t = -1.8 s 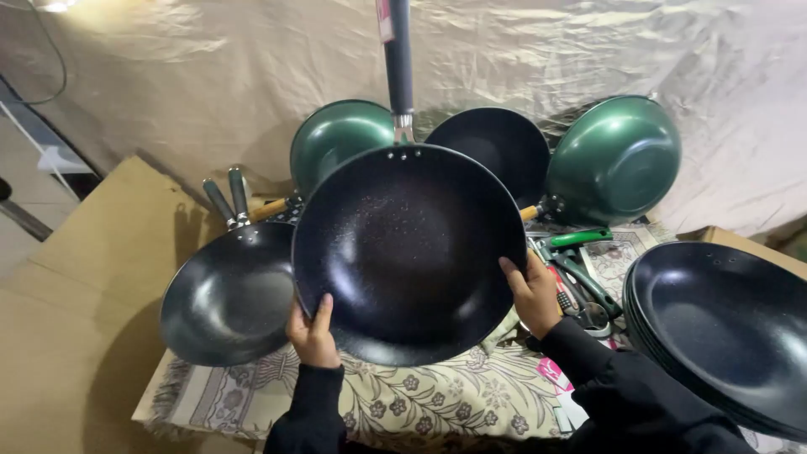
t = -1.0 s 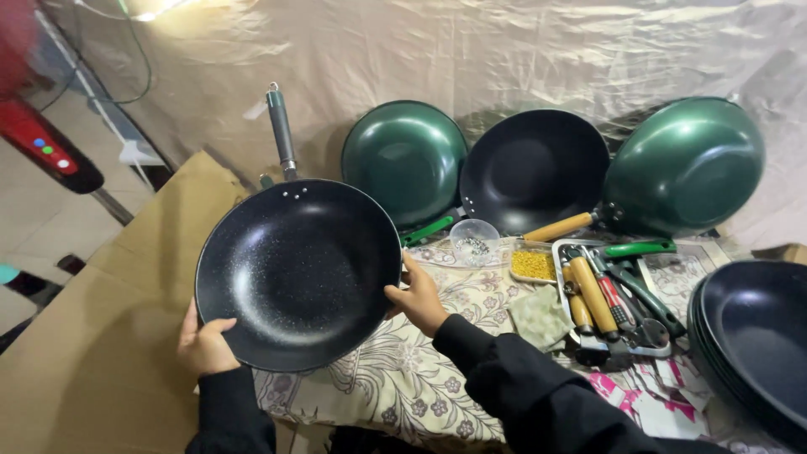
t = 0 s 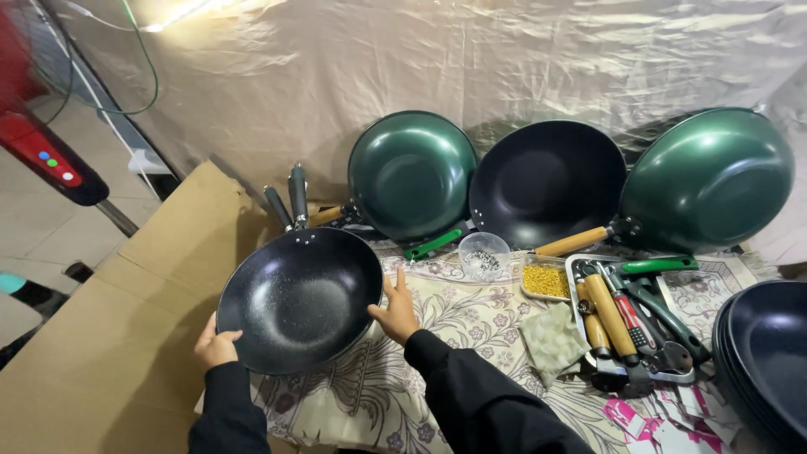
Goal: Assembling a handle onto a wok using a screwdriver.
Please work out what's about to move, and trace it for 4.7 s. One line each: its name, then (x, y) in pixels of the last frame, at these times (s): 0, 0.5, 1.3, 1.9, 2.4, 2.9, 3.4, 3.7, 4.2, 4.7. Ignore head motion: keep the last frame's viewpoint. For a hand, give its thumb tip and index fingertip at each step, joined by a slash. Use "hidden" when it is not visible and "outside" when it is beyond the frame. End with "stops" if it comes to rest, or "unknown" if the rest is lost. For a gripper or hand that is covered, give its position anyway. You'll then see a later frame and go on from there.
black wok with grey handle: (300, 300) (304, 298) (309, 284) stops
handleless green wok with black interior: (773, 357) (773, 357) (773, 357) outside outside outside (738, 295) (576, 300) (488, 333) (478, 335)
left hand: (244, 331)/(217, 310) (248, 332)/(213, 310) (568, 282)/(568, 269) (714, 342)/(687, 341) (701, 324)/(686, 323) (702, 331)/(688, 329) (582, 281)/(573, 281) (454, 268)/(446, 268) (405, 293)/(398, 286) (406, 282)/(404, 276)
right hand: (369, 307)/(379, 268) (371, 310)/(387, 280) (700, 293)/(708, 282) outside outside outside outside (662, 296)/(666, 279) (565, 356)/(572, 341) (551, 323)/(552, 316)

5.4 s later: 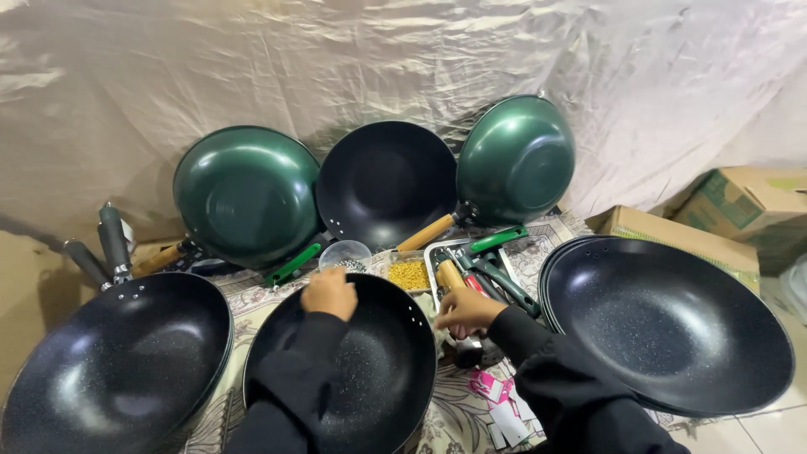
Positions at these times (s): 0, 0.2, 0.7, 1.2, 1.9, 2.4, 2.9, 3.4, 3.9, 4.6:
shiny metal handle bracket: hidden hidden hidden hidden (434, 253) (438, 275) (439, 289) (431, 286) (437, 297) (452, 294)
left hand: (349, 287)/(344, 277) (405, 282)/(405, 269) (443, 295)/(437, 278) (446, 292)/(439, 275) (440, 255)/(429, 240) (433, 266)/(414, 262) (438, 285)/(431, 269) (431, 287)/(423, 263) (434, 296)/(432, 276) (456, 345)/(420, 310)
right hand: (435, 326)/(442, 325) (462, 291)/(466, 287) (471, 289)/(481, 281) (468, 297)/(477, 282) (458, 300)/(471, 270) (447, 285)/(441, 269) (442, 297)/(438, 262) (436, 305)/(432, 293) (437, 307)/(433, 304) (441, 297)/(440, 293)

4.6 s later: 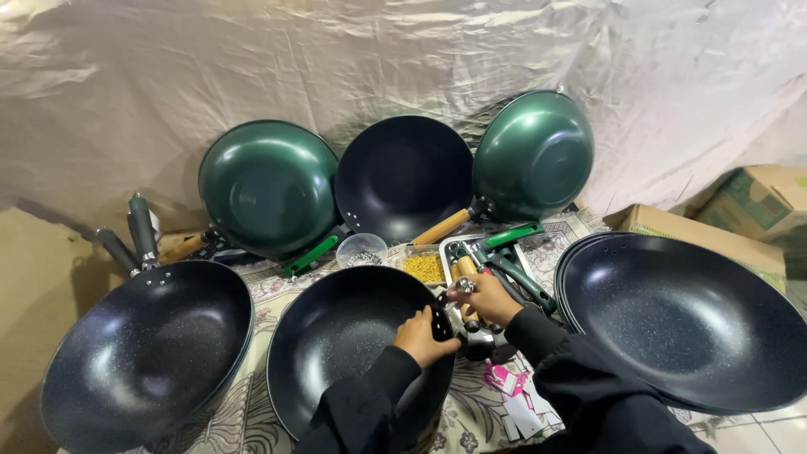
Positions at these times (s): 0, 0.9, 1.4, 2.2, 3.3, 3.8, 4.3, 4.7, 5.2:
handleless green wok with black interior: (361, 357) (360, 364) (373, 354) (349, 354) (346, 351) (350, 355) (349, 363) (359, 358) (349, 359)
shiny metal handle bracket: (459, 293) (452, 302) (455, 292) (420, 309) (374, 287) (379, 304) (375, 317) (395, 330) (388, 336)
left hand: (461, 343)/(426, 308) (428, 398)/(437, 366) (377, 350)/(378, 346) (361, 320)/(366, 330) (362, 304)/(349, 308) (369, 321)/(351, 328) (362, 332)/(345, 336) (378, 343)/(365, 350) (363, 348)/(359, 359)
right hand: (447, 295)/(447, 291) (444, 308)/(446, 322) (446, 301)/(437, 313) (411, 307)/(404, 314) (366, 297)/(365, 291) (385, 306)/(377, 288) (393, 324)/(387, 302) (404, 338)/(411, 325) (400, 344)/(407, 327)

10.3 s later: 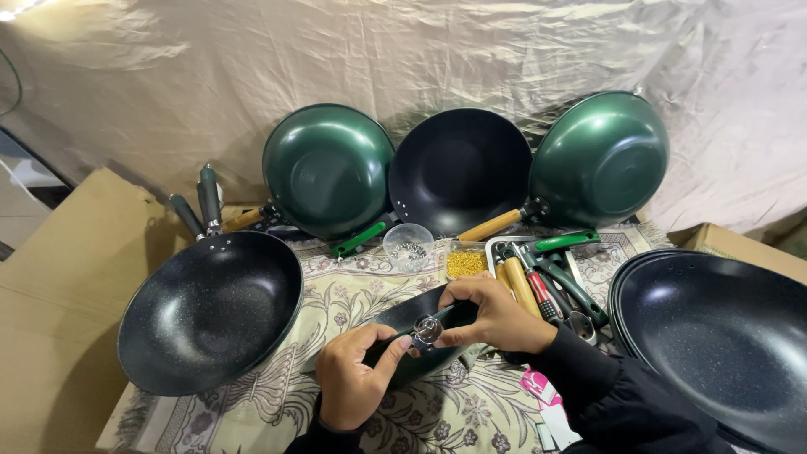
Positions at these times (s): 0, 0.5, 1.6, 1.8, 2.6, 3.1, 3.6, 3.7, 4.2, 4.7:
handleless green wok with black interior: (406, 338) (406, 338) (396, 337) (396, 338) (385, 350) (365, 311) (348, 310) (348, 311) (361, 307) (371, 308)
shiny metal handle bracket: (426, 333) (426, 333) (419, 337) (417, 339) (387, 329) (335, 307) (311, 307) (311, 307) (330, 303) (349, 306)
clear plastic cup of screws: (409, 247) (409, 247) (409, 247) (409, 247) (409, 247) (404, 236) (412, 244) (413, 248) (434, 302) (438, 307)
left hand: (406, 337)/(401, 349) (404, 337)/(401, 348) (415, 348)/(397, 349) (412, 351)/(397, 352) (386, 351)/(368, 343) (336, 325)/(329, 331) (318, 325)/(309, 325) (318, 325)/(306, 323) (333, 322)/(325, 322) (352, 323)/(342, 329)
right hand: (434, 343)/(448, 321) (435, 342)/(446, 320) (428, 348)/(441, 324) (427, 348)/(436, 325) (393, 341)/(402, 319) (423, 242)/(422, 239) (417, 290)/(403, 277) (416, 290)/(408, 281) (461, 321)/(463, 320) (454, 297)/(458, 306)

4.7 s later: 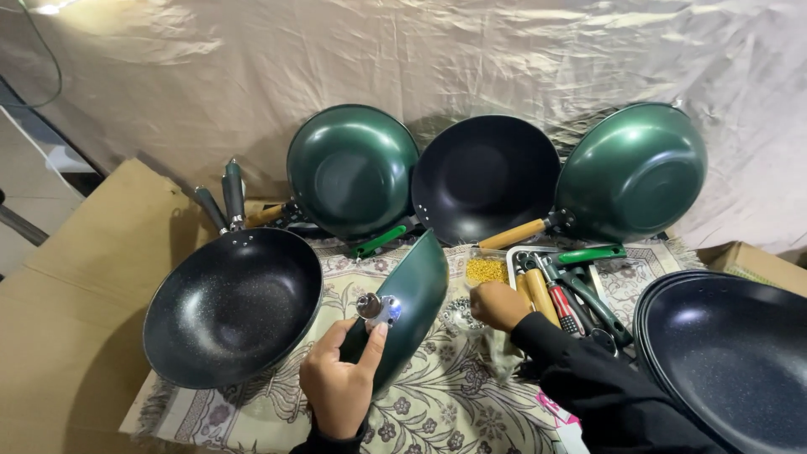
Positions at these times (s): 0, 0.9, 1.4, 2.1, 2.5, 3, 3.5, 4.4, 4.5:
handleless green wok with black interior: (398, 313) (410, 319) (414, 322) (416, 333) (410, 335) (403, 339) (407, 340) (399, 327) (399, 327)
shiny metal handle bracket: (377, 309) (396, 319) (401, 323) (407, 325) (408, 329) (407, 330) (408, 332) (421, 343) (421, 344)
left hand: (379, 327)/(368, 332) (397, 339)/(382, 345) (400, 341)/(384, 348) (407, 343)/(389, 349) (407, 347)/(390, 354) (406, 347)/(391, 352) (407, 347)/(389, 349) (420, 366)/(403, 357) (426, 365)/(405, 361)
right hand: (475, 302)/(478, 311) (469, 302)/(469, 306) (472, 296)/(466, 294) (406, 281)/(406, 276) (410, 310)/(399, 317) (408, 321)/(389, 336) (399, 325)/(376, 335) (429, 323)/(386, 332) (428, 324)/(386, 334)

